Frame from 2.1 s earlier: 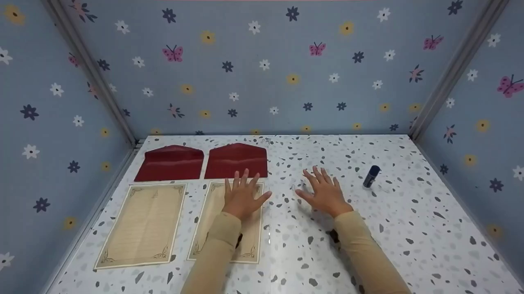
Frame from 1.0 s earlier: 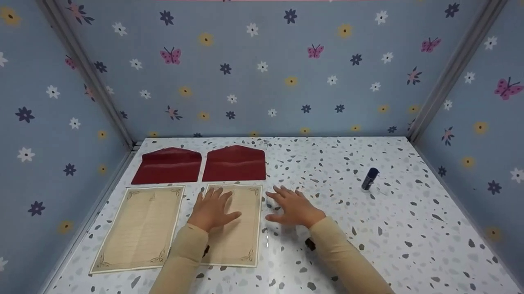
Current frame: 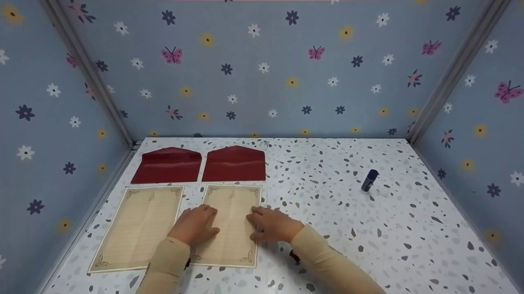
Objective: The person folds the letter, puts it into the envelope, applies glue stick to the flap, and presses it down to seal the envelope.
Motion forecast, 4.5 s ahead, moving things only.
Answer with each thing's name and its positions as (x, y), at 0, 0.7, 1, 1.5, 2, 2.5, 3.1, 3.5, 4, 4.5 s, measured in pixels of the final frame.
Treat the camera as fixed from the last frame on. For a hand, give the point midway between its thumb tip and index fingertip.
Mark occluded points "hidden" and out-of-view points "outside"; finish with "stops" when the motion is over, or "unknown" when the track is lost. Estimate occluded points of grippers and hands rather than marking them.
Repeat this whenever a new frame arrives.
beige letter paper with ornate border: (229, 225) (237, 223) (246, 223) (262, 222) (277, 220) (288, 218) (294, 215) (297, 209) stops
left hand: (211, 216) (220, 221) (228, 222) (243, 221) (259, 218) (270, 216) (277, 214) (279, 208) (278, 214) (274, 227)
right hand: (243, 222) (254, 218) (260, 218) (277, 214) (291, 211) (301, 208) (307, 205) (309, 199) stops

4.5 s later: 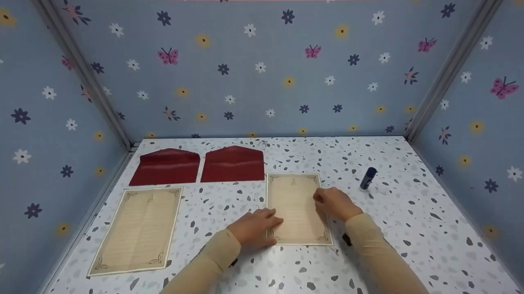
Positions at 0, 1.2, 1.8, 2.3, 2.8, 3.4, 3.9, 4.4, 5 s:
beige letter paper with ornate border: (296, 207) (297, 207) (296, 207) (296, 205) (297, 204) (297, 205) (297, 211) (298, 215) (297, 220)
right hand: (308, 198) (300, 179) (299, 178) (297, 169) (299, 166) (300, 182) (301, 200) (297, 214) (299, 216)

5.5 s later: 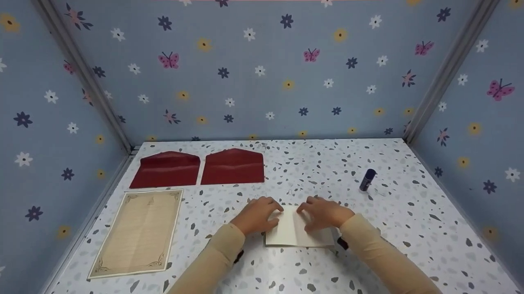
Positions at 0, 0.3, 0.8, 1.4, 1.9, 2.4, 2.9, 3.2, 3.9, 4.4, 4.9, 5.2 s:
beige letter paper with ornate border: (297, 224) (297, 224) (297, 224) (298, 225) (298, 225) (298, 225) (299, 225) (300, 225) (296, 209) (294, 205) (292, 202) (289, 201)
left hand: (274, 211) (280, 212) (272, 212) (268, 210) (271, 210) (270, 205) (271, 203) (270, 203) (276, 204) (282, 208) (272, 198) (268, 194)
right hand: (296, 218) (294, 215) (301, 214) (309, 214) (309, 214) (307, 213) (295, 203) (295, 201) (301, 186) (302, 183) (304, 193) (302, 197)

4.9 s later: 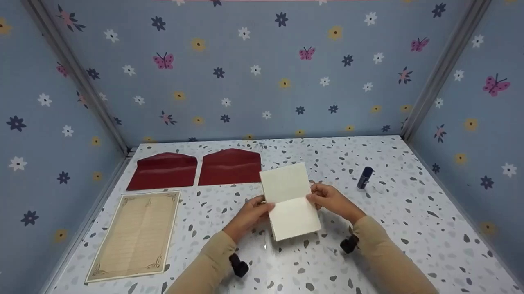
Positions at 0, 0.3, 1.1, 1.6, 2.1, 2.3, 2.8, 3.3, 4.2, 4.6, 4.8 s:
beige letter paper with ornate border: (290, 201) (287, 200) (286, 213) (288, 213) (286, 221) (285, 222) (290, 222) (290, 214) (288, 202) stops
left hand: (269, 198) (265, 193) (261, 194) (265, 194) (275, 199) (275, 200) (269, 199) (273, 208) (266, 202) stops
right hand: (302, 192) (299, 197) (297, 195) (295, 193) (287, 200) (284, 202) (290, 200) (293, 195) (297, 199) (292, 201) (289, 198)

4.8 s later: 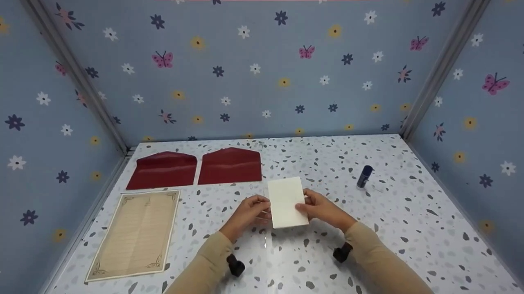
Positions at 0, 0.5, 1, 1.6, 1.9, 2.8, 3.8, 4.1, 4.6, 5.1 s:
beige letter paper with ornate border: (287, 203) (289, 204) (289, 204) (290, 205) (291, 204) (298, 200) (304, 197) stops
dark red envelope: (230, 167) (230, 167) (230, 167) (230, 167) (230, 167) (243, 185) (254, 201) stops
left hand: (264, 199) (259, 202) (246, 186) (238, 179) (239, 181) (248, 204) (249, 211) (246, 211) (244, 212) (240, 201)
right hand: (289, 196) (290, 197) (289, 197) (290, 197) (292, 197) (300, 193) (305, 191) stops

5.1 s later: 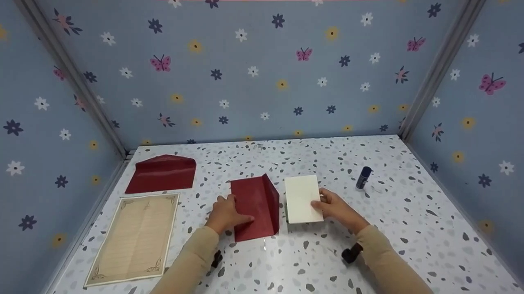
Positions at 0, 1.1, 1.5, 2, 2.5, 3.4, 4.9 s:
beige letter paper with ornate border: (304, 198) (304, 200) (306, 199) (306, 198) (309, 193) (299, 183) (294, 191)
dark red envelope: (255, 207) (255, 208) (256, 207) (257, 205) (260, 205) (273, 198) (275, 195)
left hand: (239, 203) (239, 203) (241, 207) (236, 204) (238, 199) (247, 191) (253, 190)
right hand: (304, 192) (307, 193) (307, 193) (309, 190) (308, 190) (298, 183) (287, 187)

